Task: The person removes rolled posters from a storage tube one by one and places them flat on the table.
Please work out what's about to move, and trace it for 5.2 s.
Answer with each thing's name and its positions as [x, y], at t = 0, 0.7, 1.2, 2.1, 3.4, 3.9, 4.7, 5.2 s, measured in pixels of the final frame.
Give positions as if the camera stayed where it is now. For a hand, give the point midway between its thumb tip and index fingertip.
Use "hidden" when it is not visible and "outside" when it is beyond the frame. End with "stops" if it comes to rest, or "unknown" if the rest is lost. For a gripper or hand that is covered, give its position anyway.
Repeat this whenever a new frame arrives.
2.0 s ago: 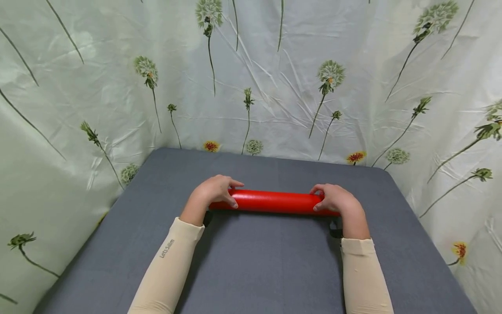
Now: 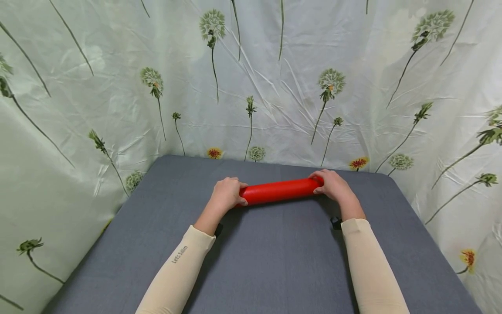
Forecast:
red storage tube: [282, 190] [284, 187] [284, 184] [283, 184] [290, 184] stops
left hand: [246, 196] [248, 192] [249, 192] [244, 194] [250, 193] [253, 193] [253, 193] [246, 183]
right hand: [311, 186] [312, 181] [312, 179] [311, 178] [274, 179] [262, 186] [256, 191] [256, 191]

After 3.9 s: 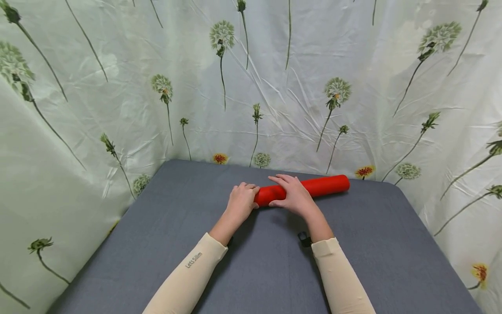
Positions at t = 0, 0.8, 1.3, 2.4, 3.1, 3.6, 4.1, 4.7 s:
red storage tube: [296, 191] [297, 192] [296, 192] [298, 193] [304, 198] [309, 198] [314, 199] [321, 199]
left hand: [258, 198] [258, 199] [251, 189] [241, 202] [239, 204] [238, 204] [236, 203] [234, 201]
right hand: [267, 191] [261, 197] [261, 197] [262, 198] [267, 200] [271, 199] [276, 199] [284, 198]

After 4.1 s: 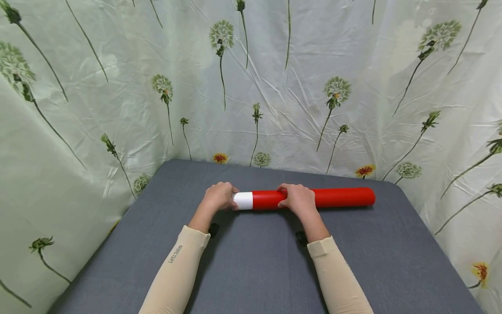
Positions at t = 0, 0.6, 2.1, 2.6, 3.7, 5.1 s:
red storage tube: [314, 198] [321, 198] [333, 199] [335, 200] [339, 200] [345, 200]
left hand: [236, 202] [234, 201] [227, 200] [225, 199] [220, 199] [208, 196]
right hand: [276, 198] [284, 198] [295, 198] [297, 198] [302, 198] [307, 198]

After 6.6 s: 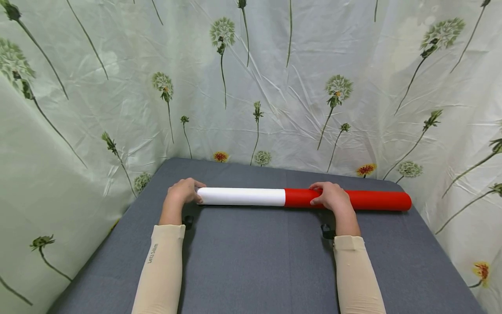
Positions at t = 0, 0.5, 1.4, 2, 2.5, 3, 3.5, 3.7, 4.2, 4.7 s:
left hand: [200, 195] [198, 194] [192, 193] [189, 193] [189, 193] [188, 194] [188, 194] [187, 193] stops

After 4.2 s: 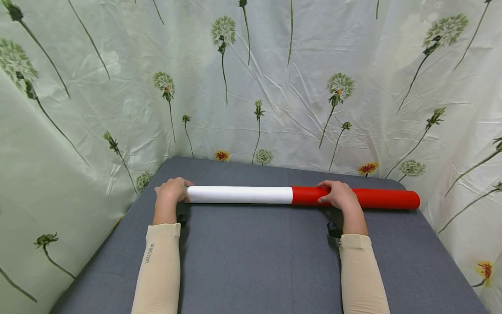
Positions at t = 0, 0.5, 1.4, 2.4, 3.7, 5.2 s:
white rolled poster: [235, 194] [234, 195] [231, 195] [229, 198] [234, 206] [238, 206]
left hand: [187, 193] [185, 194] [179, 195] [174, 195] [179, 195] [185, 193]
right hand: [318, 195] [318, 195] [317, 195] [319, 195] [317, 191] [359, 193]

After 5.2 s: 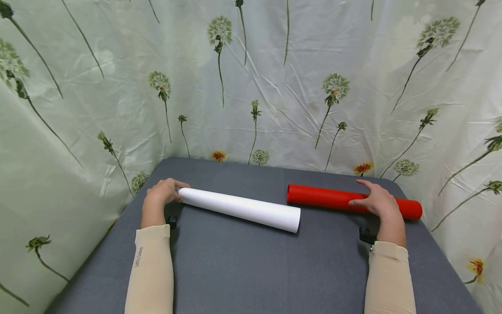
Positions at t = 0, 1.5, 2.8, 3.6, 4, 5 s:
red storage tube: [354, 201] [348, 201] [324, 191] [308, 184] [298, 182] [288, 180]
white rolled poster: [235, 207] [237, 205] [249, 199] [256, 198] [259, 198] [271, 198]
left hand: [181, 194] [184, 195] [195, 193] [201, 192] [204, 192] [218, 193]
right hand: [355, 192] [369, 202] [342, 192] [326, 185] [315, 182] [306, 177]

